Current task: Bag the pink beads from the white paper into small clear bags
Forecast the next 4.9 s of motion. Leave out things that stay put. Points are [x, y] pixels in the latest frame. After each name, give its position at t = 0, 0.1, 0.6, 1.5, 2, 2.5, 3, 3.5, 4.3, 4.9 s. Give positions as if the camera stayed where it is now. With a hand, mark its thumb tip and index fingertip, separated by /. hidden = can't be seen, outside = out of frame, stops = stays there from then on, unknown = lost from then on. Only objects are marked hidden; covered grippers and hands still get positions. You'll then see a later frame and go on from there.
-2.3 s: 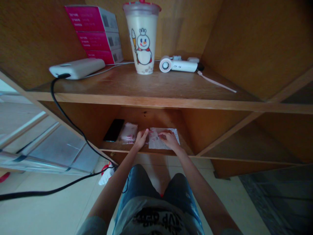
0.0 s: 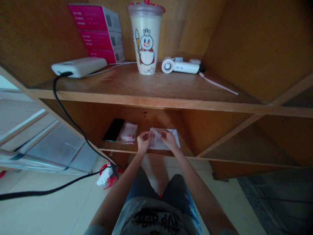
left hand: [153, 134]/[152, 133] [152, 134]/[152, 133] [152, 135]/[152, 133] [153, 134]/[151, 131] [154, 131]/[153, 128] [154, 127]/[153, 132] [157, 130]/[156, 131] [159, 132]/[159, 132] [159, 132]/[160, 132] [156, 129]/[157, 129]

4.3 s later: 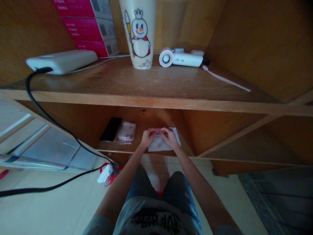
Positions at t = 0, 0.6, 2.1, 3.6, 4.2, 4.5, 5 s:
left hand: [158, 131]/[160, 131] [155, 129]/[156, 128] [149, 132]/[149, 134] [149, 134]/[151, 131] stops
right hand: [161, 132]/[159, 133] [163, 129]/[162, 131] [171, 125]/[169, 127] [167, 134]/[162, 130] stops

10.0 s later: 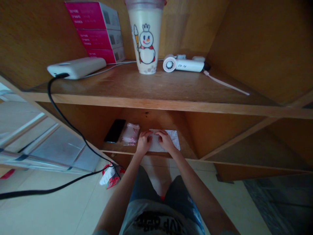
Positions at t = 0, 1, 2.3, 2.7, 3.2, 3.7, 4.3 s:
left hand: [150, 137]/[153, 133] [126, 136]/[123, 130] [156, 130]/[154, 131] [159, 132]/[158, 132] [158, 134]/[160, 134] [153, 131]/[151, 130] [152, 131]/[150, 129]
right hand: [161, 138]/[154, 135] [161, 137]/[155, 136] [160, 133]/[160, 135] [159, 134]/[158, 135] [164, 133]/[163, 134] [165, 131]/[165, 130] [163, 131]/[162, 132]

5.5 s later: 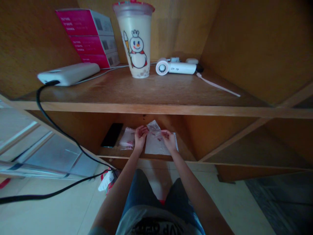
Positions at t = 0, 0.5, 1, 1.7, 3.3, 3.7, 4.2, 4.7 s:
small clear plastic bag: [154, 128] [156, 127] [156, 127] [157, 128] [139, 143] stops
left hand: [148, 131]/[144, 127] [152, 136]/[152, 133] [153, 136]/[152, 133] [153, 135]/[151, 132] [159, 144]/[146, 138] [154, 146]/[150, 137] [161, 169]/[163, 166] [157, 176]/[158, 177]
right hand: [162, 133]/[160, 132] [162, 133]/[161, 133] [162, 134]/[161, 133] [162, 134]/[160, 134] [165, 138]/[162, 132] [166, 138]/[161, 131] [162, 134]/[159, 130] [162, 132]/[160, 130]

